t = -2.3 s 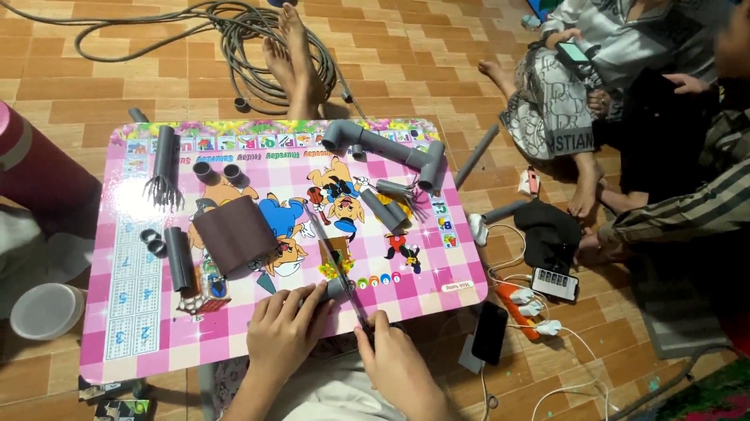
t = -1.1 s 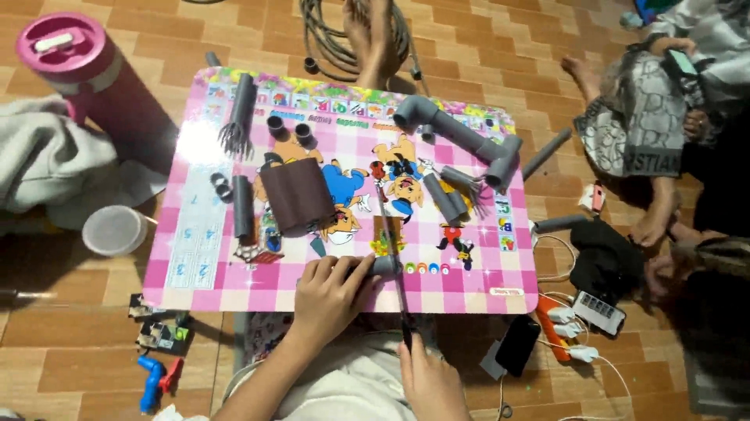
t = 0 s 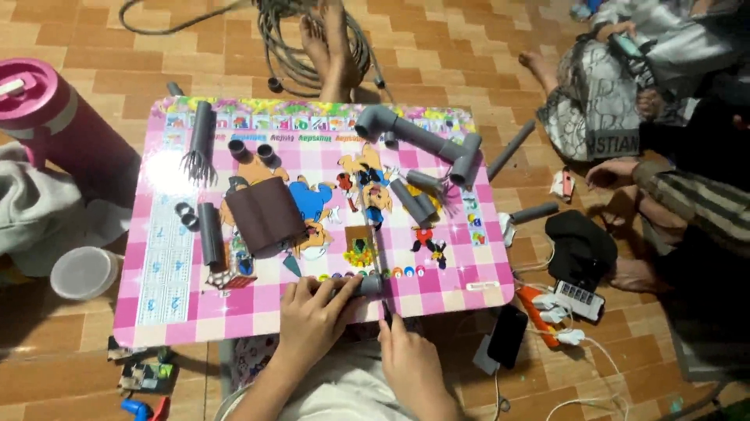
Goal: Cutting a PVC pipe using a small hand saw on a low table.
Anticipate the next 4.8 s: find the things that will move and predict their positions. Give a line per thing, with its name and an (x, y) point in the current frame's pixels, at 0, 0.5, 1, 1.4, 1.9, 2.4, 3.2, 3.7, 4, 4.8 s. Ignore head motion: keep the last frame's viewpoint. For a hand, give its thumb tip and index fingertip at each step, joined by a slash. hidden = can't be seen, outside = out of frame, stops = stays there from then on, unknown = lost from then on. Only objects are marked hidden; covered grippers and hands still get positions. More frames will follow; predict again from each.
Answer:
small hand saw with black handle: (377, 255) (377, 252) (376, 250) (374, 285) (365, 253) (371, 255) (373, 286) (371, 284) (363, 249) (361, 244)
short gray PVC pipe: (352, 287) (351, 284) (349, 284) (343, 268) (344, 284) (348, 287) (342, 273) (345, 277) stops
left hand: (358, 296)/(359, 275) (360, 293)/(360, 273) (356, 292)/(360, 271) (352, 274)/(345, 255) (354, 294)/(348, 270) (357, 296)/(353, 273) (351, 281)/(343, 259) (353, 285)/(346, 263) stops
right hand: (380, 328)/(386, 333) (381, 327)/(387, 331) (381, 326)/(387, 324) (388, 365)/(401, 351) (369, 321)/(379, 330) (374, 330)/(384, 336) (386, 361)/(400, 352) (383, 360)/(396, 343) (370, 322)/(381, 331) (369, 311)/(378, 324)

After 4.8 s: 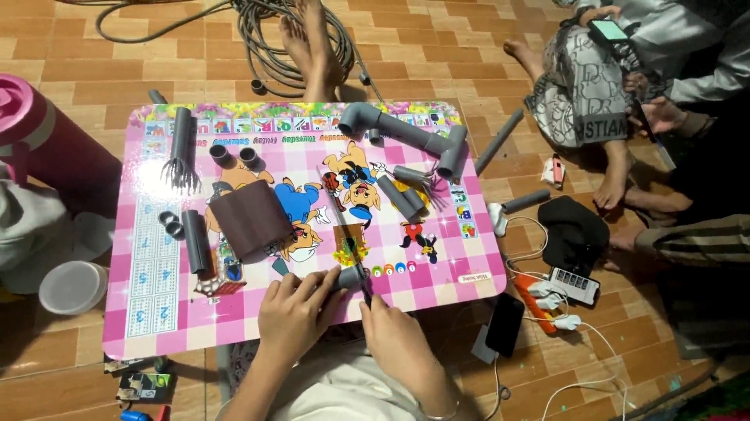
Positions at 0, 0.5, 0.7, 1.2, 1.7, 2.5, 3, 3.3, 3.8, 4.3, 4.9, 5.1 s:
small hand saw with black handle: (349, 243) (370, 293) (364, 278) (359, 275) (352, 257) (359, 271) (353, 264) (352, 265) (367, 289) (369, 287) (355, 265) (353, 257)
left hand: (343, 289)/(338, 267) (341, 277)/(329, 257) (343, 282)/(333, 263) (338, 274)/(326, 257) (343, 284)/(326, 268) (335, 279)/(322, 266) (334, 284)/(322, 268) (329, 284)/(319, 266) (325, 279)/(323, 261) (317, 284)/(327, 264) (328, 287)/(330, 266) (327, 289)/(333, 268)
right hand: (360, 310)/(370, 322) (397, 369)/(409, 368) (384, 350)/(393, 354) (380, 348)/(391, 349) (367, 321)/(380, 329) (373, 343)/(390, 341) (365, 337)/(381, 351) (366, 336)/(382, 349) (388, 364)/(405, 366) (386, 359)/(405, 375) (369, 331)/(389, 359) (365, 319)/(382, 345)

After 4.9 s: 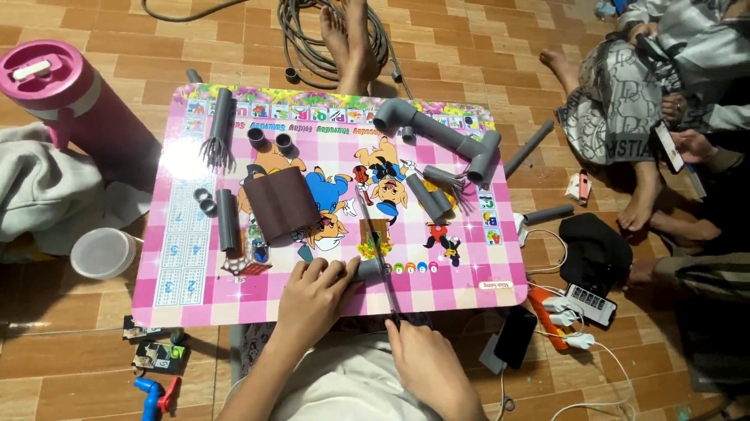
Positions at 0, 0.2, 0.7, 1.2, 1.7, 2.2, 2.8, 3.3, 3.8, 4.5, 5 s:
small hand saw with black handle: (380, 260) (379, 251) (376, 235) (376, 236) (381, 265) (377, 252) (383, 258) (385, 282) (382, 266) (386, 292) (369, 237)
right hand: (388, 326)/(406, 356) (386, 314)/(400, 341) (379, 300)/(392, 333) (377, 300)/(389, 333) (391, 340)/(402, 356) (382, 314)/(398, 346) (387, 326)/(400, 344) (398, 357)/(407, 360) (391, 339)/(408, 355) (402, 370)/(420, 380) (377, 299)/(390, 331)

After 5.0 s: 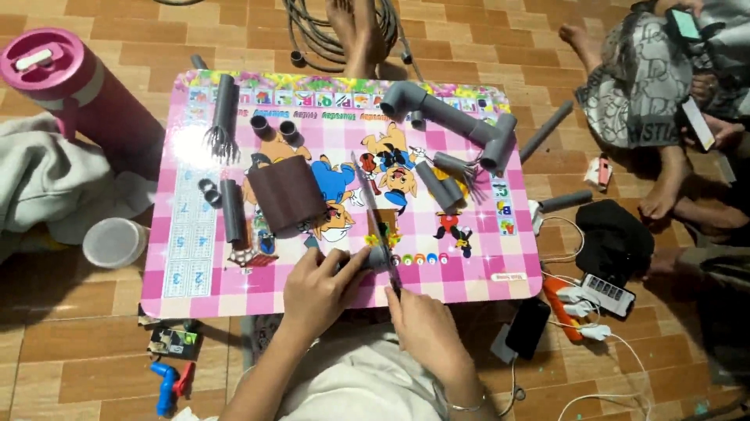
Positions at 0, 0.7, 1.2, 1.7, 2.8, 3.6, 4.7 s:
small hand saw with black handle: (379, 228) (391, 234) (392, 233) (391, 234) (390, 234) (385, 234) (387, 256)
left hand: (362, 267)/(368, 245) (381, 279)/(377, 253) (355, 278)/(378, 257) (352, 278)/(377, 260) (356, 277)/(375, 254) (362, 272)/(375, 254) (371, 269)/(374, 247)
right hand: (386, 292)/(400, 324) (392, 300)/(403, 328) (396, 303)/(409, 327) (395, 304)/(406, 336) (392, 303)/(406, 321) (392, 298)/(402, 323) (398, 325)/(415, 342)

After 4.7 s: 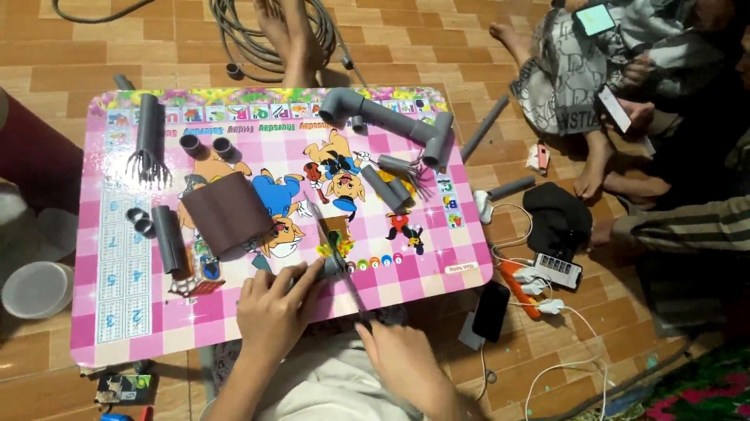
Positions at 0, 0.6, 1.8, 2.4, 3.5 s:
small hand saw with black handle: (340, 264) (332, 253) (351, 290) (337, 262) (339, 251)
short gray PVC pipe: (314, 271) (309, 268) (300, 264) (310, 275) (319, 280)
left hand: (321, 281)/(321, 258) (312, 273)/(314, 254) (309, 269)/(308, 251) (320, 285)/(318, 260) (321, 287)/(328, 266)
right hand: (358, 332)/(378, 346) (345, 315)/(361, 335) (383, 356)/(398, 368) (353, 326)/(374, 345) (350, 320)/(373, 343)

